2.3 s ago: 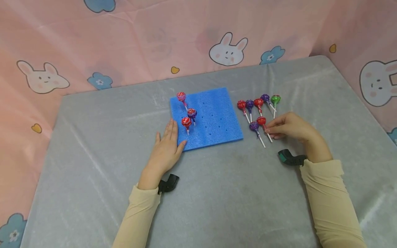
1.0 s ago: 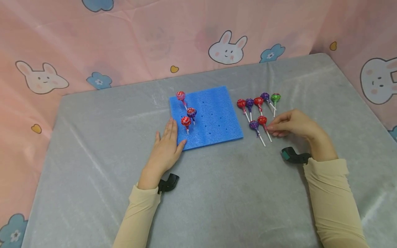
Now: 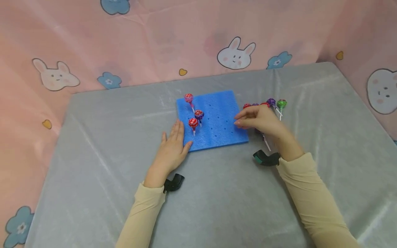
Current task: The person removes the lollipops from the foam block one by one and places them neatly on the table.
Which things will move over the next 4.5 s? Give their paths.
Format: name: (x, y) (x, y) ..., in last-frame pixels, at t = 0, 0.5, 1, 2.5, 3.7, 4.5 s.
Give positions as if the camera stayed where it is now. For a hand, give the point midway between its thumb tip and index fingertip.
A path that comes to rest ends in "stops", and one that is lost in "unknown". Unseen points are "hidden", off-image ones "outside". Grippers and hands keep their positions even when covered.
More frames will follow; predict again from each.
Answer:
purple lollipop: (199, 117) (199, 117) (199, 117) (205, 111) (271, 109) (282, 123)
right hand: (241, 122) (222, 118) (211, 114) (213, 108) (278, 104) (287, 117)

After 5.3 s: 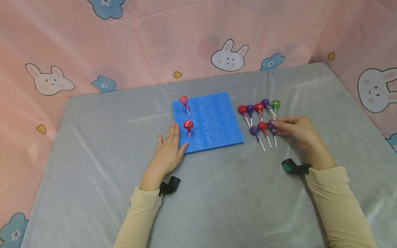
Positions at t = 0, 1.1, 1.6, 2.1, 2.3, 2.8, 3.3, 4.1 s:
right hand: (277, 123) (277, 125) (263, 122) (231, 124) (221, 124) (205, 125) (198, 125) (193, 126)

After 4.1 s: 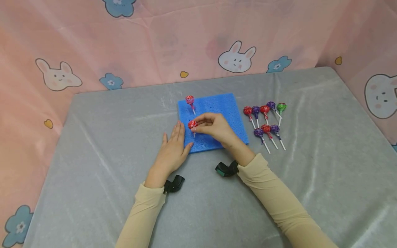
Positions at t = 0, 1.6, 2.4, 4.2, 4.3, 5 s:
red lollipop: (194, 127) (240, 121) (287, 121) (289, 132) (288, 132) (286, 135)
right hand: (198, 126) (245, 120) (290, 120) (286, 127) stops

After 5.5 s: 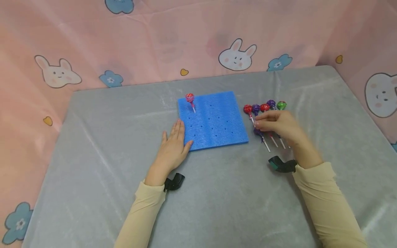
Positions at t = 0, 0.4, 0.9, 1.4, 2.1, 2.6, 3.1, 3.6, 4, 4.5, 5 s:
pink lollipop: (191, 102) (191, 102) (191, 102) (191, 102) (190, 103) (192, 103) (196, 100) (210, 93) (248, 87) (284, 88) (296, 98)
right hand: (260, 122) (243, 117) (224, 112) (206, 104) (197, 107) (198, 106) (201, 104) (214, 97) (250, 91) (285, 91) (297, 102)

